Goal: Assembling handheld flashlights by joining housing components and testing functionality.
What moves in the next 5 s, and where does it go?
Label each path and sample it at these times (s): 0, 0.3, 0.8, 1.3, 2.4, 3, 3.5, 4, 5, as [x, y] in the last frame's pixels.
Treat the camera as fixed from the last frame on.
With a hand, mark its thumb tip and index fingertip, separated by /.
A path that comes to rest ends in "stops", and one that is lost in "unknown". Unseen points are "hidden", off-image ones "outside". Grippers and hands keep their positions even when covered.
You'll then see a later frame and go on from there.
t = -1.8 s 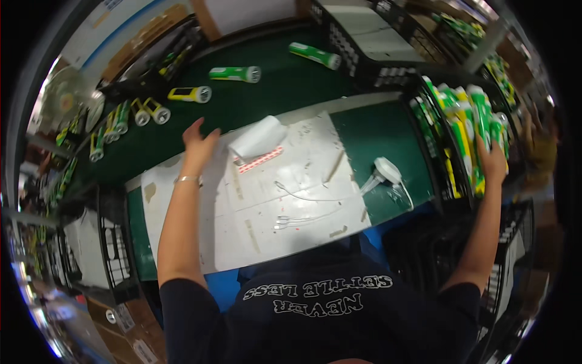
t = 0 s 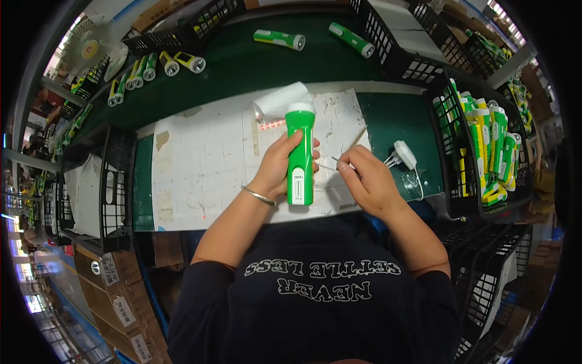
green and yellow flashlight: [300, 155] [306, 157] [298, 151] [285, 147] [295, 160] [284, 150] [297, 145] [350, 110] [480, 110]
white multi-head charging cable: [327, 167] [327, 167] [327, 167] [327, 167] [327, 167] [338, 181] stops
thin metal pin tool: [337, 160] [329, 161] [316, 163] hidden hidden [309, 141] [325, 137] hidden hidden
left hand: [298, 130]/[310, 134] [301, 135]/[314, 133] [286, 125]/[305, 124] [266, 116]/[288, 116] [269, 190]/[270, 164] [295, 167]/[279, 135] [300, 164]/[288, 128] [287, 132]/[289, 104] [293, 77]/[290, 67]
right hand: [340, 172]/[343, 167] [319, 179]/[326, 177] [320, 186]/[326, 184] [306, 218]/[321, 210] [328, 170]/[320, 132] [309, 147]/[313, 146] [312, 149]/[317, 153] [362, 163]/[376, 144] [481, 129]/[505, 121]

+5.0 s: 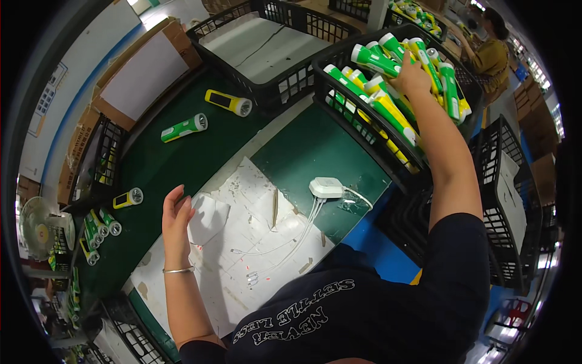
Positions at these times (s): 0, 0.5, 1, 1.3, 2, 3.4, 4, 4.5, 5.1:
green and yellow flashlight: [184, 128] [184, 128] [190, 133] [188, 162] [224, 250] [230, 269] [231, 273] [222, 269] [227, 250]
thin metal pin tool: hidden hidden hidden hidden [260, 237] hidden hidden hidden [244, 231]
left hand: [185, 201]/[180, 188] [177, 159]/[168, 143] [185, 139]/[183, 122] [190, 150]/[189, 146] [205, 235]/[226, 232] [227, 257]/[227, 245] [225, 301]/[214, 286] [238, 281]/[221, 258] [245, 267]/[220, 247]
right hand: [392, 81]/[409, 52] [403, 101]/[411, 73] [417, 84]/[422, 76] [417, 77]/[420, 70] [267, 246]/[270, 238] [245, 246]/[267, 240] [261, 264]/[235, 234] [245, 248]/[245, 235] [242, 246]/[248, 245]

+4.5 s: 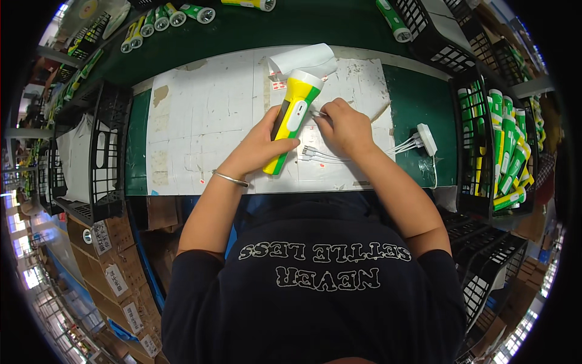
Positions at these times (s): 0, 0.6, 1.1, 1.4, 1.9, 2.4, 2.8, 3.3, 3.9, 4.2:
green and yellow flashlight: [292, 121] [316, 108] [312, 108] [313, 109] [324, 87] [512, 133] hidden hidden hidden hidden
green and yellow flashlight: [247, 3] [247, 3] [247, 3] [247, 3] [247, 3] [247, 3] outside outside [323, 112] [324, 120]
white multi-head charging cable: [341, 158] [355, 158] [352, 158] [351, 158] [359, 153] stops
thin metal pin tool: hidden [349, 105] [344, 105] [342, 106] hidden hidden hidden hidden hidden [371, 131]
left hand: [299, 145]/[292, 114] [315, 138]/[305, 102] [308, 134]/[300, 97] [309, 135]/[300, 98] [326, 103]/[324, 79] [279, 58]/[276, 45] [274, 14]/outside outside [319, 79]/[336, 89] [323, 90]/[333, 92]
right hand: [318, 125]/[326, 115] [337, 116]/[338, 121] [331, 115]/[333, 122] [328, 115]/[330, 121] [320, 151]/[328, 120] [505, 151]/[513, 161] [512, 160]/[514, 164] [516, 167]/[515, 167] [486, 145]/[488, 138] [381, 141]/[383, 138]

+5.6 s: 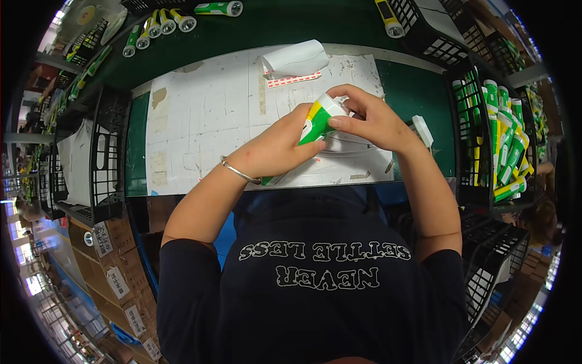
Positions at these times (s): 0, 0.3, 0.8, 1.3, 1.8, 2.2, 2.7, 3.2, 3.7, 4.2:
green and yellow flashlight: [309, 132] [310, 120] [290, 118] [356, 20] hidden hidden [30, 283] [82, 259] [80, 271] [80, 271]
left hand: [323, 146]/[319, 115] [273, 157]/[274, 131] [282, 148]/[282, 116] [243, 49]/outside unknown
right hand: [332, 126]/[327, 99] [357, 131]/[347, 88] [331, 135]/[320, 86] [429, 106]/outside unknown

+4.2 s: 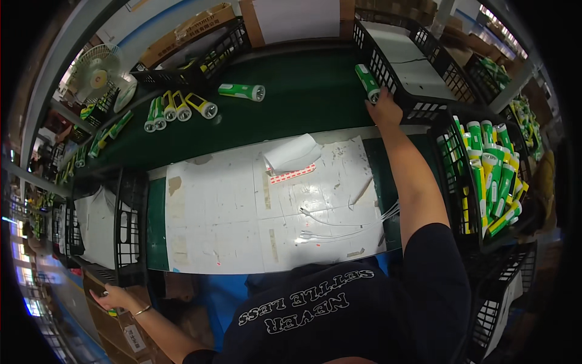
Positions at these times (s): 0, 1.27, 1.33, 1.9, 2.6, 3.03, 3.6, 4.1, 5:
green and yellow flashlight: [367, 83] [286, 143] [285, 195] [297, 209] [306, 211] [289, 212] [293, 232] [293, 232] [303, 209]
left hand: [104, 286]/[91, 290] [257, 169]/[306, 177] [266, 170]/[314, 177] [292, 183]/[311, 189] [305, 187]/[314, 189] [274, 184]/[295, 184] [307, 222]/[302, 204] [274, 251]/[272, 229] [309, 229]/[294, 200]
right hand: [366, 102]/[382, 90] [335, 109]/[316, 94] [333, 136]/[308, 116] [341, 202]/[336, 190] [333, 225]/[334, 223] [318, 281]/[328, 276] [323, 210]/[334, 195] [326, 234]/[316, 195] [321, 211]/[322, 212]

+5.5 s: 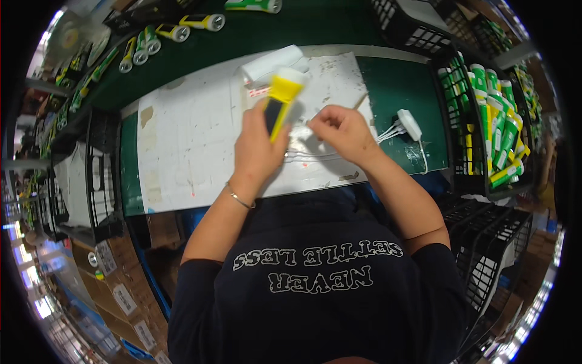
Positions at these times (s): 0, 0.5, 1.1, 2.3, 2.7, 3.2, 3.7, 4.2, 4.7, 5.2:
green and yellow flashlight: [280, 106] [476, 73] hidden hidden hidden hidden hidden hidden hidden hidden
green and yellow flashlight: [253, 5] [253, 5] [253, 5] [285, 81] [277, 147] [277, 136] [284, 130] [277, 130] [282, 138] [265, 141]
white multi-head charging cable: [326, 153] [331, 155] [331, 155] [331, 155] [331, 155] [331, 155] [331, 155] [331, 155] [331, 155] [314, 160]
left hand: [282, 129]/[263, 100] [160, 349]/[198, 340] outside unknown
right hand: [307, 127]/[311, 129] [460, 94]/[464, 99] [341, 18]/[351, 7] [340, 71]/[312, 29] [307, 122]/[282, 84] [317, 133]/[321, 137] [300, 151]/[305, 147] [282, 152]/[308, 149] [321, 146]/[308, 106] [295, 144]/[294, 123]

